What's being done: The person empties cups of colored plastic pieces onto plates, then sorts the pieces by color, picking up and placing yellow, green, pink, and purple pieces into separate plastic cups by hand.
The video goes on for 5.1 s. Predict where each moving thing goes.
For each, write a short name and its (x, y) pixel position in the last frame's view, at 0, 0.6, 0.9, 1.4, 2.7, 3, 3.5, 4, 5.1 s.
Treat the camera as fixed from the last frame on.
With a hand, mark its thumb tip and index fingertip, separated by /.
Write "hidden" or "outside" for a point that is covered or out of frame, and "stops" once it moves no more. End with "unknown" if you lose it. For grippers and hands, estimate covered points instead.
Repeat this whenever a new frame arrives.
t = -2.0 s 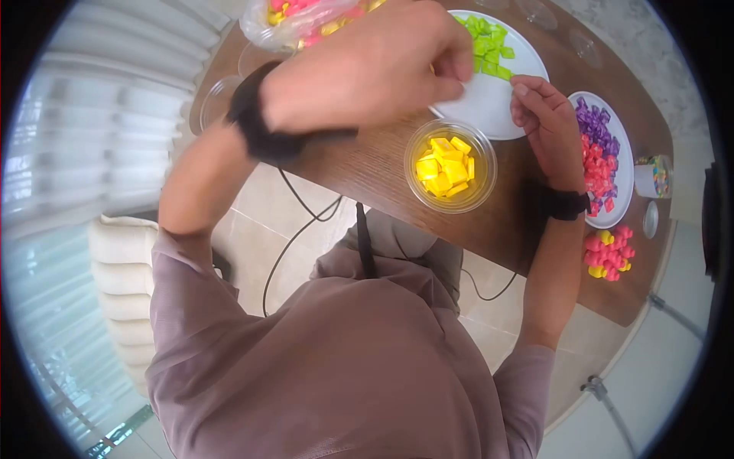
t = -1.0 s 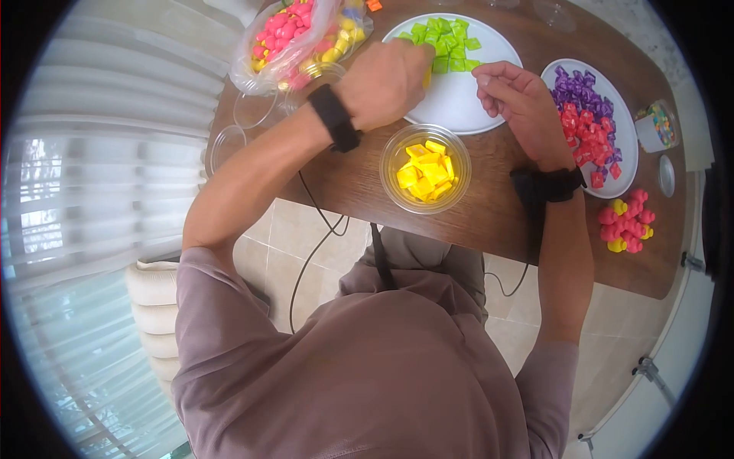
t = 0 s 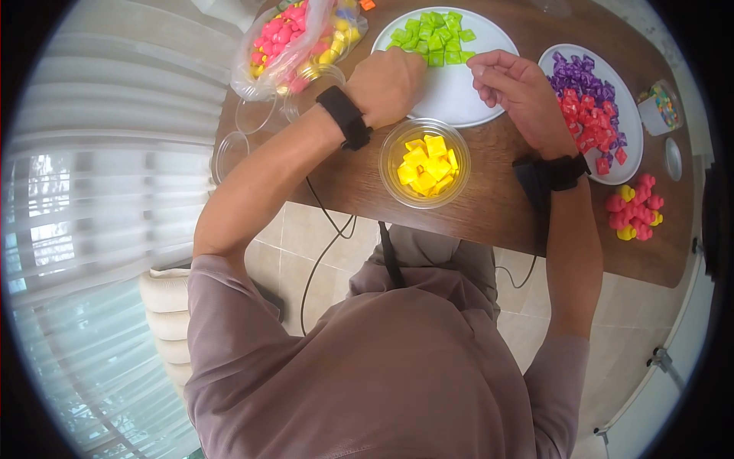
small bunch of yellow plastic pieces: (419, 72) (421, 72) (422, 72) (410, 66) hidden hidden (372, 51) (408, 147) hidden
left hand: (415, 89)/(412, 76) (409, 90)/(409, 78) (417, 90)/(414, 75) (406, 70)/(405, 50) (417, 77)/(415, 67) (420, 82)/(418, 72) (370, 57)/(366, 34) (398, 156)/(404, 126) (438, 208)/(381, 144)

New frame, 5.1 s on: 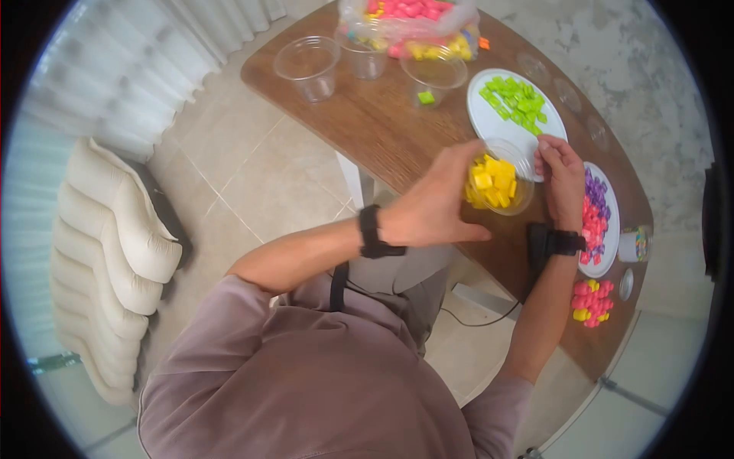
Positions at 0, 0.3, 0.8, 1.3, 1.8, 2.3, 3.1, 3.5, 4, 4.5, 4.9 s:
clear plastic cup with yellow pieces: (498, 180) (476, 172) (239, 38) (283, 45) stops
clear plastic cup with green pieces: (432, 78) (432, 78) (432, 78) (432, 78) (432, 78) (459, 79) (470, 94) stops
left hand: (481, 220)/(480, 141) (468, 210)/(455, 141) (260, 48)/(238, 29) (294, 65)/(263, 41) (386, 139)/(376, 70) (471, 103)/(434, 44) (477, 101)/(481, 83) (477, 99)/(483, 81) (474, 110)/(484, 88) unknown
right hand: (542, 143)/(536, 138) (543, 144)/(538, 138) (543, 145)/(538, 140) (545, 145)/(541, 143) (541, 145)/(536, 142) (546, 139)/(540, 134) (516, 111)/(518, 97) (531, 113)/(532, 105) (498, 90)/(495, 87) (505, 118)/(506, 109) (505, 104)/(509, 95)

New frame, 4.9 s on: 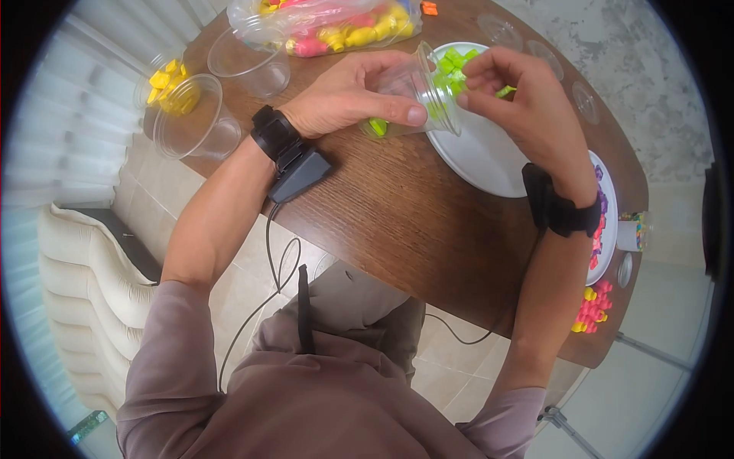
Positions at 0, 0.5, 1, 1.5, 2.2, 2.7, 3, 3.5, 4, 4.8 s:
green plastic piece: hidden hidden hidden hidden hidden (503, 124) (505, 123) (494, 124) (475, 83) hidden
right hand: (470, 99)/(473, 84) (456, 121)/(453, 107) (481, 108)/(486, 95) (506, 115)/(506, 100) (495, 112)/(503, 101) (516, 123)/(521, 108) (517, 124)/(515, 109) (500, 128)/(506, 116) (479, 97)/(482, 83) (485, 110)/(494, 98)

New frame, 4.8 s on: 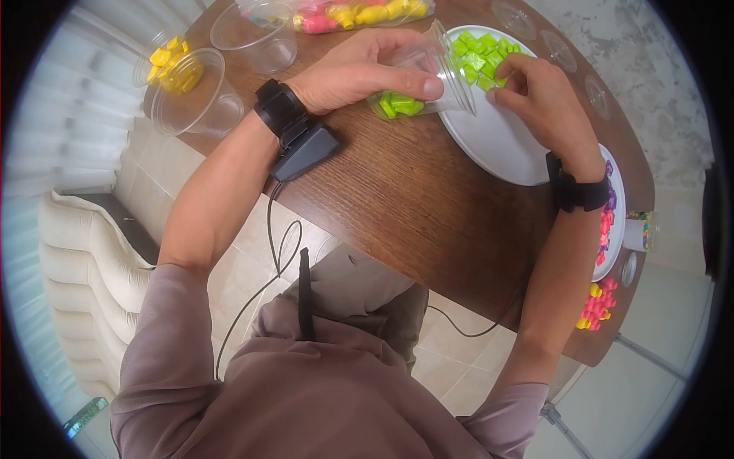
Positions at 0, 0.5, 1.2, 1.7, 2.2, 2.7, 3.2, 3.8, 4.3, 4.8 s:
green plastic piece: hidden hidden hidden (502, 81) (504, 83) (503, 89) (481, 78) hidden hidden hidden
left hand: (440, 90)/(448, 55) (441, 90)/(449, 55) (440, 92)/(449, 55) (441, 93)/(448, 55) (440, 93)/(448, 56) (440, 92)/(449, 56) (440, 91)/(447, 54) (436, 92)/(445, 54) (439, 91)/(458, 62) (447, 94)/(465, 61)
right hand: (499, 94)/(508, 83) (496, 97)/(508, 90) (493, 89)/(504, 80) (531, 91)/(532, 78) (511, 94)/(517, 83) (512, 96)/(520, 89) (490, 90)/(498, 77) (510, 94)/(515, 80) (506, 96)/(510, 81) (502, 92)/(506, 85)

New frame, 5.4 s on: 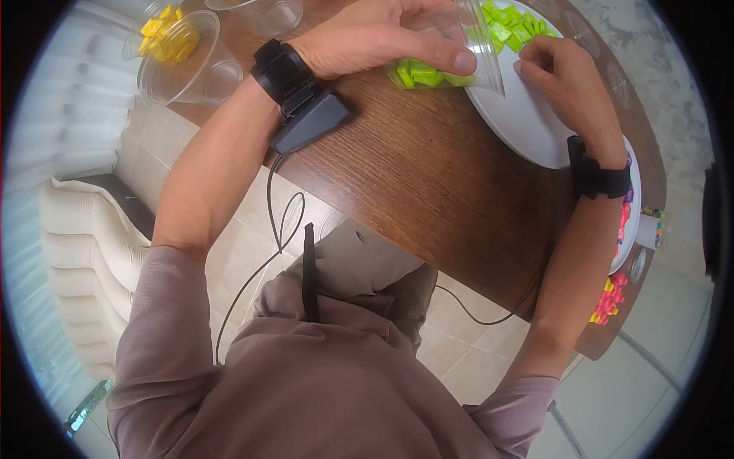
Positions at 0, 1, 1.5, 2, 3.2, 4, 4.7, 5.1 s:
clear plastic cup with green pieces: (450, 48) (451, 55) (450, 54) (450, 55) (453, 61) (453, 62) (453, 66) (455, 68)
left hand: (483, 70)/(497, 31) (482, 78)/(494, 38) (481, 79)/(494, 37) (483, 78)/(494, 38) (477, 83)/(494, 38) (475, 80)/(491, 41) (482, 91)/(499, 47) (482, 98)/(499, 51)

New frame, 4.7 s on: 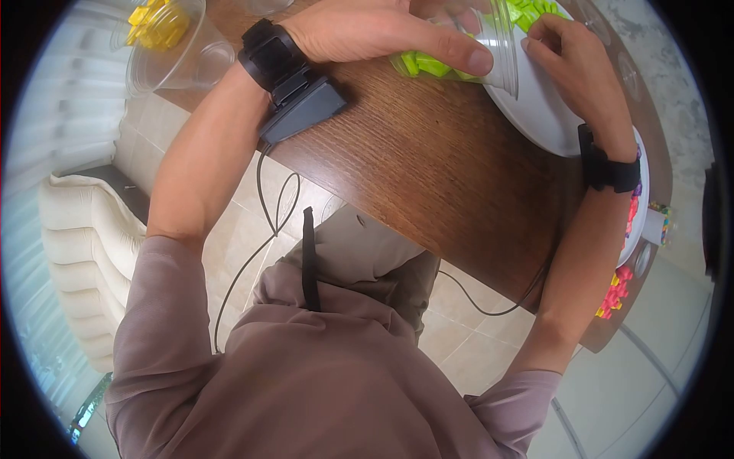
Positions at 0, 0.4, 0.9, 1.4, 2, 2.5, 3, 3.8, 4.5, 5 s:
clear plastic cup with green pieces: (461, 42) (462, 45) (461, 45) (462, 46) (464, 54) (465, 53) (466, 52) (466, 51) (469, 54) (473, 63)
left hand: (493, 69)/(509, 25) (493, 76)/(510, 30) (485, 68)/(504, 24) (485, 64)/(504, 22) (487, 77)/(515, 34) (483, 80)/(510, 34) (483, 80)/(510, 35) (495, 81)/(512, 29) (494, 78)/(510, 32) (487, 85)/(509, 39)

